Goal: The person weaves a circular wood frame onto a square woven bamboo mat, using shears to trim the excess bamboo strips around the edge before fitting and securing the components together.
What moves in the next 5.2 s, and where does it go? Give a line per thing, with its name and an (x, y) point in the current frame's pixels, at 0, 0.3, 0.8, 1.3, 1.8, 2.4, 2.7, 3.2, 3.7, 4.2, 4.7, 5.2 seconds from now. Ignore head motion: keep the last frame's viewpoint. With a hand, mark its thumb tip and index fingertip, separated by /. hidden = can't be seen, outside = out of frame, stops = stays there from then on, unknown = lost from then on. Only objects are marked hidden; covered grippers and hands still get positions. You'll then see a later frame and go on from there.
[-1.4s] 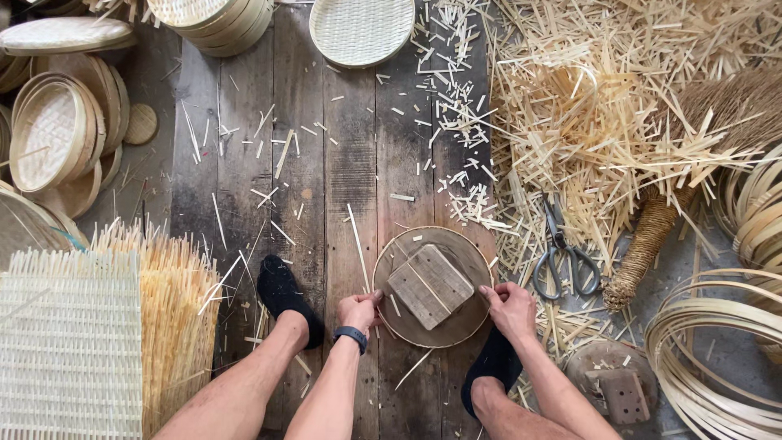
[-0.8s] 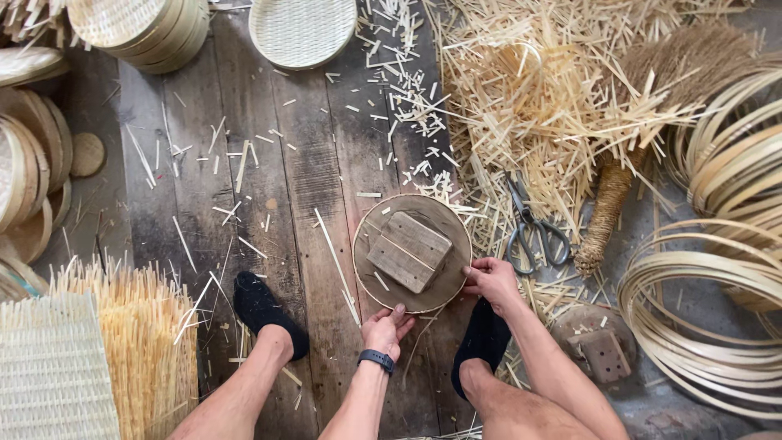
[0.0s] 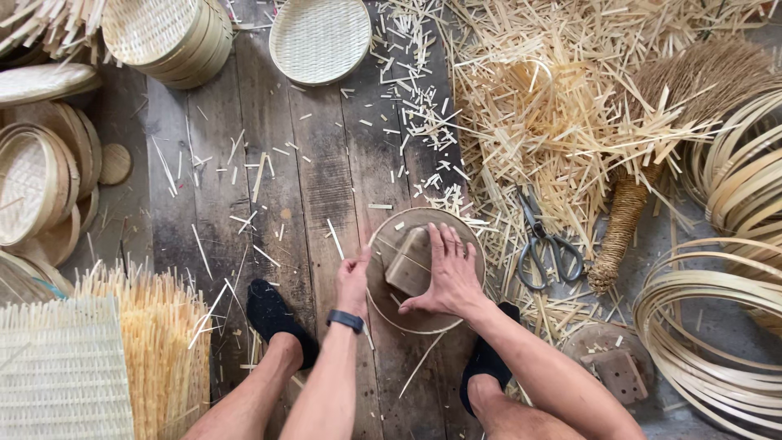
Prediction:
round wooden mold with block handle: (424, 269) (417, 245) (421, 244) (420, 248) (410, 253) (408, 259) (412, 274) (451, 274) (429, 265) hidden hidden hidden
round woven bamboo tray: (423, 270) (408, 239) (411, 237) (409, 239) (400, 243) (397, 249) (397, 265) (380, 266) (333, 253) (417, 256) (427, 255) (426, 254)
left hand: (363, 247)/(363, 262) (373, 242)/(368, 244) (394, 225)/(389, 211) (398, 217)/(397, 214) (393, 210)/(390, 212) (386, 239)/(380, 220) (388, 239)/(385, 229) (336, 238)/(340, 231) (244, 249)/(264, 252) (353, 282)/(361, 273) (363, 265)/(365, 260) (368, 276)/(368, 275)
right hand: (402, 309)/(434, 219) (394, 298)/(446, 214) (390, 286)/(438, 214) (386, 299)/(436, 225) (381, 296)/(415, 229) (386, 308)/(423, 237) (412, 318)/(433, 238) (470, 297)/(495, 230) (484, 251)/(460, 255) (468, 282)/(472, 270) (485, 270)/(490, 261) (485, 282)/(488, 274)

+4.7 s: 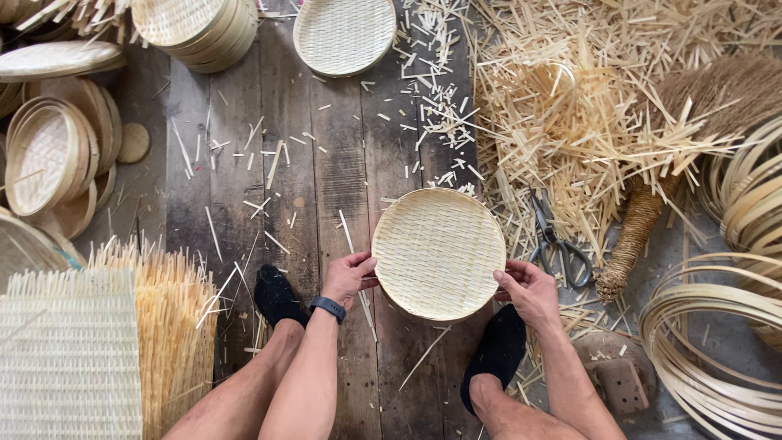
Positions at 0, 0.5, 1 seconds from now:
left hand: (374, 258)/(375, 253) (378, 269)/(378, 268) (386, 281)/(382, 282)
right hand: (497, 273)/(502, 264) (496, 285)/(499, 277) (492, 288)/(495, 286)

